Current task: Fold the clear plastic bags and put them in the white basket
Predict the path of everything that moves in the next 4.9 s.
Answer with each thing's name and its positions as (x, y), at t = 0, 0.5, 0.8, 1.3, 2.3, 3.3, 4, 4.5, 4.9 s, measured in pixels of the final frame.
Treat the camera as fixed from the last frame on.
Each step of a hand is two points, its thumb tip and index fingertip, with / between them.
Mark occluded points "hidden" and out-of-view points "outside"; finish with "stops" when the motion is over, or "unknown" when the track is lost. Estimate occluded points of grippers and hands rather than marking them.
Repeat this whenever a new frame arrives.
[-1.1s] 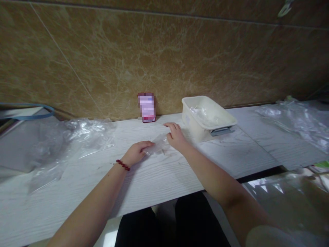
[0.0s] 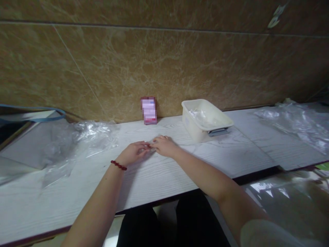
clear plastic bag: (151, 146) (151, 146) (149, 145) (152, 142) (200, 111) (199, 115) (200, 113) (199, 115) (199, 115)
left hand: (147, 151)/(150, 149) (149, 149)/(149, 141) (143, 148)/(140, 143) (145, 142)/(144, 138) (201, 112)/(198, 110) (197, 128)/(197, 122) (203, 127)/(202, 125) (204, 113)/(202, 112) (167, 138)/(169, 138)
right hand: (155, 149)/(149, 146) (156, 146)/(152, 143) (156, 146)/(156, 137) (159, 141)/(163, 128) (216, 109)/(217, 108) unknown

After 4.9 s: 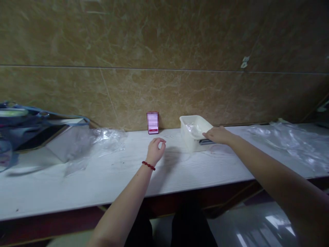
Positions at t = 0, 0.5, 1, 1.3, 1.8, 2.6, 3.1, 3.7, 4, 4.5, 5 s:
clear plastic bag: hidden hidden (106, 141) (109, 140) (123, 148) (146, 158) (149, 157) (153, 162) (150, 166) (154, 139) (152, 122)
left hand: (164, 143)/(166, 143) (129, 159)/(131, 158) (108, 150)/(107, 145) (107, 139)/(106, 141) (126, 138)/(124, 145) (142, 164)/(138, 143) (147, 162)/(147, 157) (149, 159)/(155, 156) (142, 161)/(152, 164) (149, 133)/(147, 133) (143, 117)/(143, 118)
right hand: (203, 135)/(207, 137) (203, 134)/(209, 137) (201, 138)/(202, 139) (185, 149)/(185, 150) (149, 150)/(147, 148) (149, 142)/(151, 146) (153, 140)/(157, 145) (158, 165)/(155, 150) (162, 163)/(159, 163) (160, 126)/(160, 128) (161, 115)/(162, 116)

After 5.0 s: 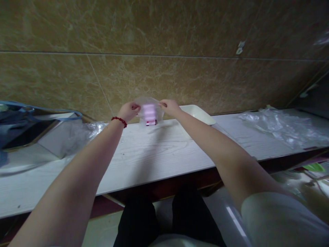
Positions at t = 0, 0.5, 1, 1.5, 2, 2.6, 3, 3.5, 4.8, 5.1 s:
clear plastic bag: (150, 113) (155, 141) (155, 144) (155, 144) (152, 148) (152, 150) (154, 151) (154, 152) (153, 148) (153, 148)
left hand: (140, 108)/(140, 109) (147, 155)/(148, 155) (151, 152)/(151, 147) (158, 154)/(153, 146) (135, 150)/(130, 145) (135, 144)/(132, 146) (135, 142)/(133, 142) (134, 145)/(133, 147) (136, 143)/(133, 141) (135, 140)/(132, 139)
right hand: (159, 104)/(159, 106) (166, 153)/(164, 151) (162, 147)/(158, 144) (159, 146)/(160, 138) (164, 139)/(167, 131) (148, 140)/(149, 136) (153, 137)/(153, 135) (157, 122)/(155, 112) (148, 151)/(146, 149) (146, 153)/(143, 152)

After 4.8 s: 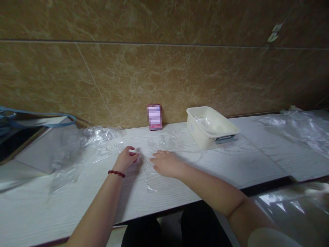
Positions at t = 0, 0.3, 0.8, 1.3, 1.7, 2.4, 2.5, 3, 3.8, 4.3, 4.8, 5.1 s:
left hand: (139, 154)/(136, 150) (139, 151)/(135, 148) (150, 153)/(147, 148) (142, 149)/(142, 150) (148, 160)/(150, 157) unknown
right hand: (154, 167)/(152, 163) (152, 169)/(147, 167) (152, 159)/(148, 145) (158, 158)/(153, 160) (163, 158)/(158, 161) (164, 161)/(160, 162) (164, 161)/(160, 162) (156, 162)/(152, 155) (160, 171)/(162, 156) (162, 169)/(165, 155) (184, 145)/(185, 143) (184, 145)/(184, 143)

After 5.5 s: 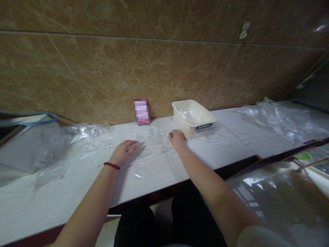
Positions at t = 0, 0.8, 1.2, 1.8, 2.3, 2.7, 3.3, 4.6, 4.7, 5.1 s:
left hand: (137, 146)/(138, 143) (162, 131)/(163, 136) (161, 137)/(160, 138) (154, 139)/(155, 139) (154, 141)/(155, 138) (154, 140)/(155, 138) (160, 143)/(159, 139) (143, 181)/(145, 171) (142, 178)/(144, 172) (141, 175)/(143, 173)
right hand: (171, 134)/(170, 135) (165, 138)/(163, 132) (163, 140)/(162, 134) (167, 143)/(165, 141) (166, 145)/(162, 141) (164, 147)/(162, 141) (164, 147)/(162, 142) (165, 150)/(163, 143) (165, 150)/(163, 143) (163, 152)/(161, 145)

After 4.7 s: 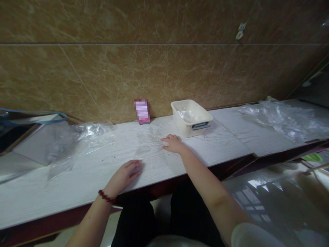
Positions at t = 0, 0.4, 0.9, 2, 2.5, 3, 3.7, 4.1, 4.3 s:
clear plastic bag: (152, 150) (151, 150) (150, 152) (147, 156) (148, 151) (149, 149) (152, 148) stops
left hand: (140, 172)/(142, 167) (139, 169)/(141, 167) (135, 170)/(137, 166) (131, 168)/(131, 168) (136, 149)/(136, 152) (139, 146)/(138, 146) (145, 148)/(146, 142) (149, 154)/(151, 145) (148, 156)/(153, 147)
right hand: (162, 147)/(161, 140) (161, 149)/(159, 142) (168, 178)/(155, 155) (161, 160)/(160, 161) (161, 151)/(161, 151) (161, 146)/(162, 146) (160, 148)/(159, 145) (148, 147)/(147, 143) (141, 152)/(145, 144)

